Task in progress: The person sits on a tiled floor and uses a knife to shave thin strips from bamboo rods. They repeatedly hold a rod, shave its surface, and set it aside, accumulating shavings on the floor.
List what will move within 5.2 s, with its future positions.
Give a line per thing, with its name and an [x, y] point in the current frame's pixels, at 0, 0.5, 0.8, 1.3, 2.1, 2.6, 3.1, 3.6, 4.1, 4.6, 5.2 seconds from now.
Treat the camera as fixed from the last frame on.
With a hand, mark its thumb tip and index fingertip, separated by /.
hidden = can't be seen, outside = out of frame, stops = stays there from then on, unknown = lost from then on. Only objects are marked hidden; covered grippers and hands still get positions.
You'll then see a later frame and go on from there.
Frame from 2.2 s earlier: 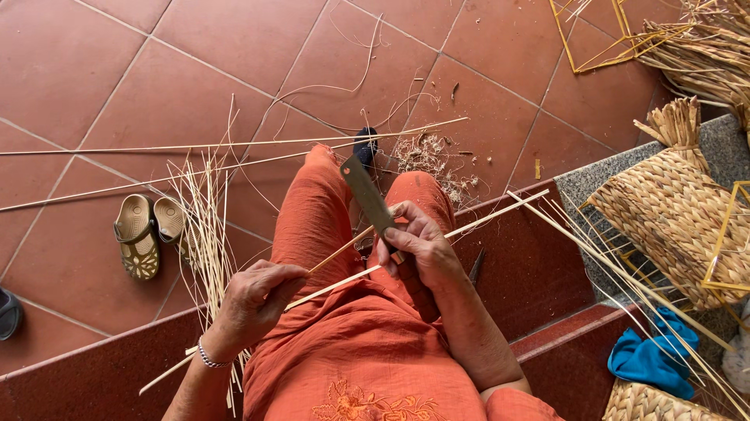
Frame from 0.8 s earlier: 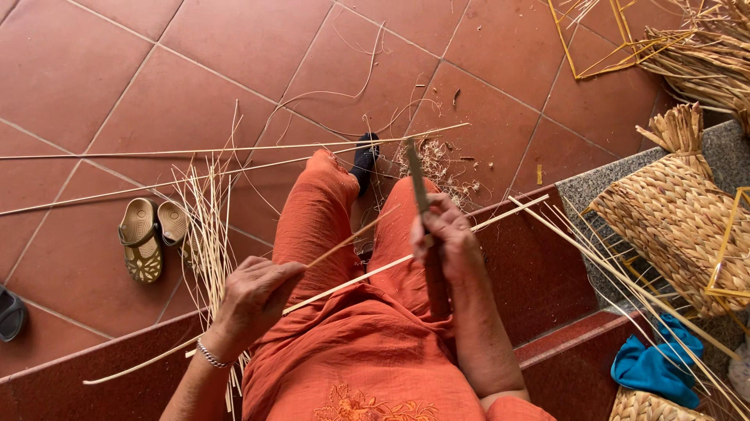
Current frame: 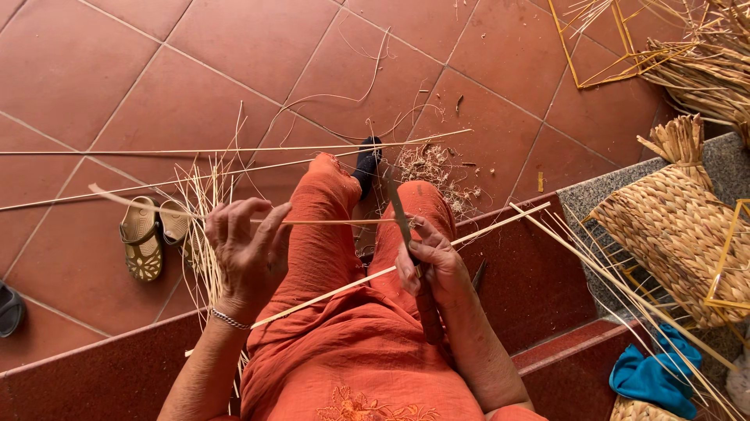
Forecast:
cleaver knife with wooden handle: [414, 257] [384, 261] [404, 259] [375, 263] [388, 247] [387, 243] [412, 228] [355, 250] [389, 233] [411, 225] [400, 223]
thin bamboo strip: [240, 221] [223, 160] [338, 193] [482, 182] [457, 172] [441, 185] [434, 199] [431, 181] [379, 226] [345, 236] [343, 235]
left hand: [295, 226]/[294, 213] [338, 217]/[347, 210] [341, 229]/[348, 225] [345, 268]/[348, 258] [316, 285]/[318, 282] [293, 298]/[299, 296] [266, 299]/[271, 293] [329, 261]/[328, 254] [298, 275]/[297, 273] [252, 285]/[255, 281] [265, 270]/[274, 261]
right hand: [415, 243]/[398, 213] [390, 254]/[374, 223] [406, 254]/[388, 217] [374, 263]/[363, 243] [389, 246]/[384, 237] [390, 241]/[388, 234] [416, 222]/[414, 217] [359, 253]/[356, 243] [392, 232]/[390, 224] [411, 219]/[412, 212] [401, 221]/[400, 212]

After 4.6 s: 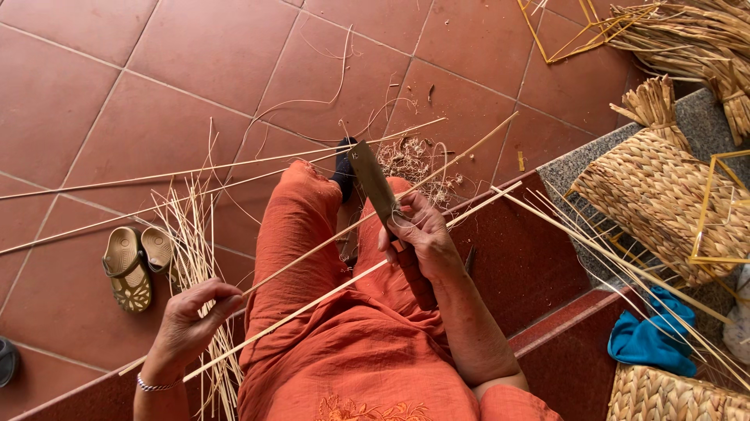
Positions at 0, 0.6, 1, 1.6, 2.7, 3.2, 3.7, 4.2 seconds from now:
cleaver knife with wooden handle: [391, 222] [381, 221] [345, 241] [383, 224] [459, 213] [415, 226] [412, 249] [378, 285]
thin bamboo strip: [328, 242] [326, 241] [313, 258] [283, 275] [247, 283] [261, 254] [204, 282] [223, 266]
left hand: [241, 303]/[244, 298] [254, 286]/[262, 275] [318, 260]/[318, 252] [282, 284]/[283, 275] [278, 276]/[278, 267] [276, 258]/[274, 249] [272, 255]/[268, 246] [348, 244]/[342, 242]
right hand: [391, 217]/[391, 209] [382, 220]/[380, 210] [355, 244]/[348, 231] [387, 220]/[385, 211] [469, 171]/[451, 152] [416, 200]/[405, 176] [412, 231]/[402, 182] [382, 278]/[358, 230]

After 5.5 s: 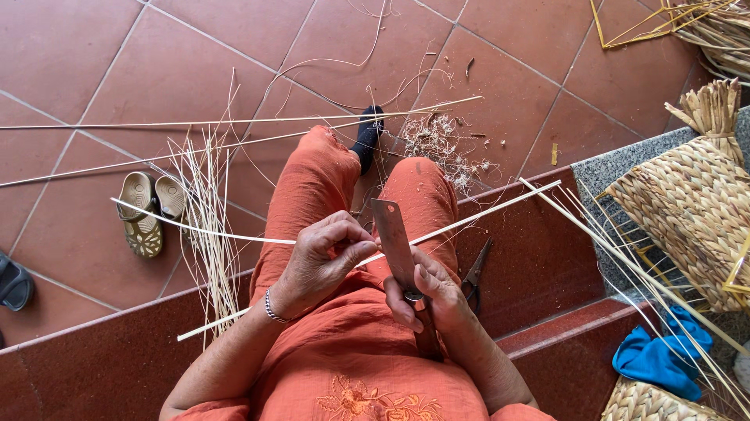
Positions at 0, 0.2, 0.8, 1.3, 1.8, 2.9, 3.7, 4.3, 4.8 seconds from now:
thin bamboo strip: [240, 237] [234, 235] [241, 243] [240, 240] [223, 233] [233, 247] [255, 251] [244, 239] [243, 243]
left hand: [374, 249]/[368, 245] [373, 250]/[367, 246] [376, 253]/[368, 250] [377, 256]/[368, 251] [379, 255]/[369, 248] [370, 264]/[363, 261] [353, 249]/[354, 239] [363, 257]/[358, 249] [368, 255]/[365, 252]
right hand: [425, 267]/[380, 249] [421, 268]/[382, 251] [422, 269]/[386, 250] [421, 270]/[385, 250] [419, 266]/[386, 251] [417, 263]/[374, 253] [433, 255]/[378, 233] [424, 259]/[367, 239] [422, 257]/[372, 246]

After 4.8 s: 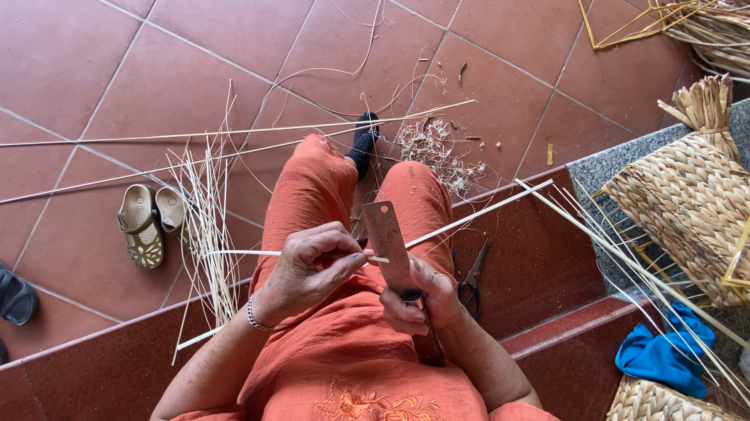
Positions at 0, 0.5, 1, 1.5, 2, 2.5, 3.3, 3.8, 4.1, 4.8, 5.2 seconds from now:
cleaver knife with wooden handle: [400, 278] [396, 278] [394, 279] [393, 277] [406, 262] [405, 272] [434, 246] [455, 233] [459, 237] [408, 248] [369, 347]
thin bamboo strip: [240, 251] [241, 254] [241, 252] [241, 248] [252, 254] [255, 253] [277, 256] [300, 248] [312, 238] [373, 248] [323, 315]
left hand: [364, 259]/[361, 256] [364, 260]/[358, 260] [366, 261]/[359, 259] [368, 261]/[360, 259] [378, 248]/[368, 242] [392, 257]/[363, 262] [342, 267]/[335, 272] [290, 271]/[289, 275] [330, 229]/[343, 218] [344, 245]/[351, 232] [307, 325]/[321, 289]
right hand: [418, 260]/[368, 251] [414, 265]/[366, 252] [413, 263]/[368, 253] [413, 259]/[374, 254] [425, 250]/[388, 239] [418, 264]/[390, 258] [448, 232]/[426, 221] [474, 214]/[441, 198] [487, 217]/[443, 197] [433, 252]/[391, 248] [412, 348]/[359, 329]

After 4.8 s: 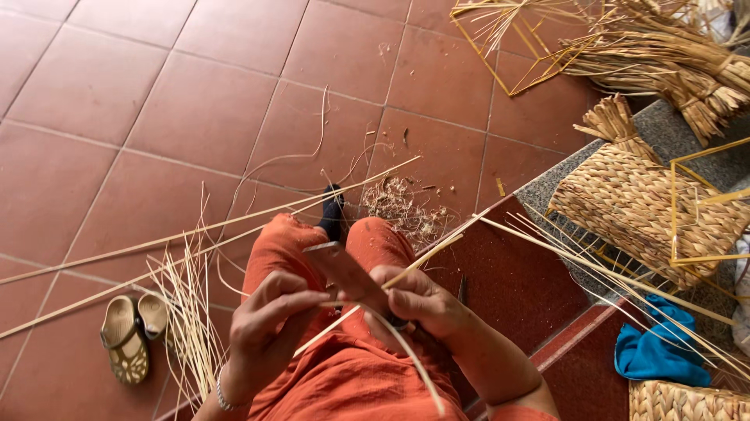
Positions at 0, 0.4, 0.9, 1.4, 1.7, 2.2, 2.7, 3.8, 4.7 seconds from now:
cleaver knife with wooden handle: [373, 297] [345, 399] [376, 357] [436, 279] [454, 251] [444, 215] [477, 195] [399, 205] [422, 184]
thin bamboo strip: [342, 305] [301, 380] [347, 368] [368, 317] [367, 298] [361, 260] [345, 231] [338, 210] [324, 197]
left hand: [318, 309]/[320, 295] [292, 397]/[298, 355] [321, 368]/[307, 358] [365, 325]/[329, 347] [362, 308]/[347, 304] [358, 266]/[356, 258] [349, 235]/[342, 229] [331, 216]/[327, 214] [317, 198]/[315, 195]
right hand: [394, 296]/[358, 301] [386, 391]/[334, 384] [433, 365]/[375, 358] [458, 272]/[404, 261] [475, 237]/[420, 232] [464, 186]/[418, 189] [500, 181]/[439, 162] [411, 175]/[372, 178] [431, 157]/[400, 156]

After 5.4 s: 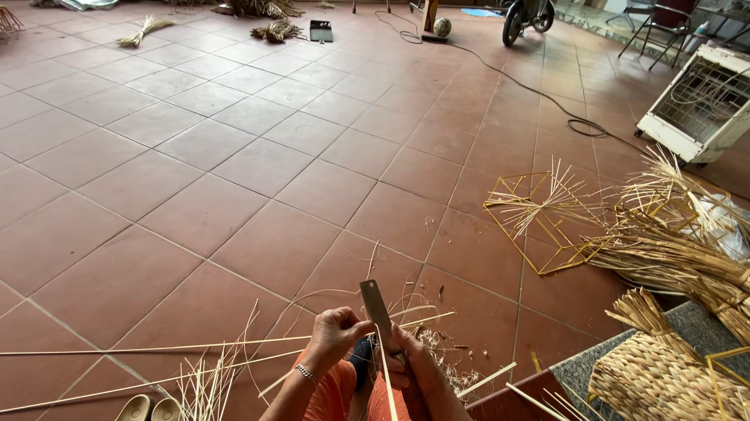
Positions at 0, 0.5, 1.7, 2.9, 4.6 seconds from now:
cleaver knife with wooden handle: [388, 336] [388, 328] [364, 334] [357, 336] [341, 320]
thin bamboo strip: [374, 329] [369, 324] [350, 337] [345, 336] [368, 300]
left hand: [378, 320]/[366, 327] [364, 321]/[349, 332] [360, 318]/[341, 329] [351, 321]/[332, 331] [361, 311]/[348, 321]
right hand: [397, 320]/[380, 339] [395, 315]/[375, 322] [365, 310]/[349, 323] [352, 305]/[325, 319] [349, 303]/[343, 314]

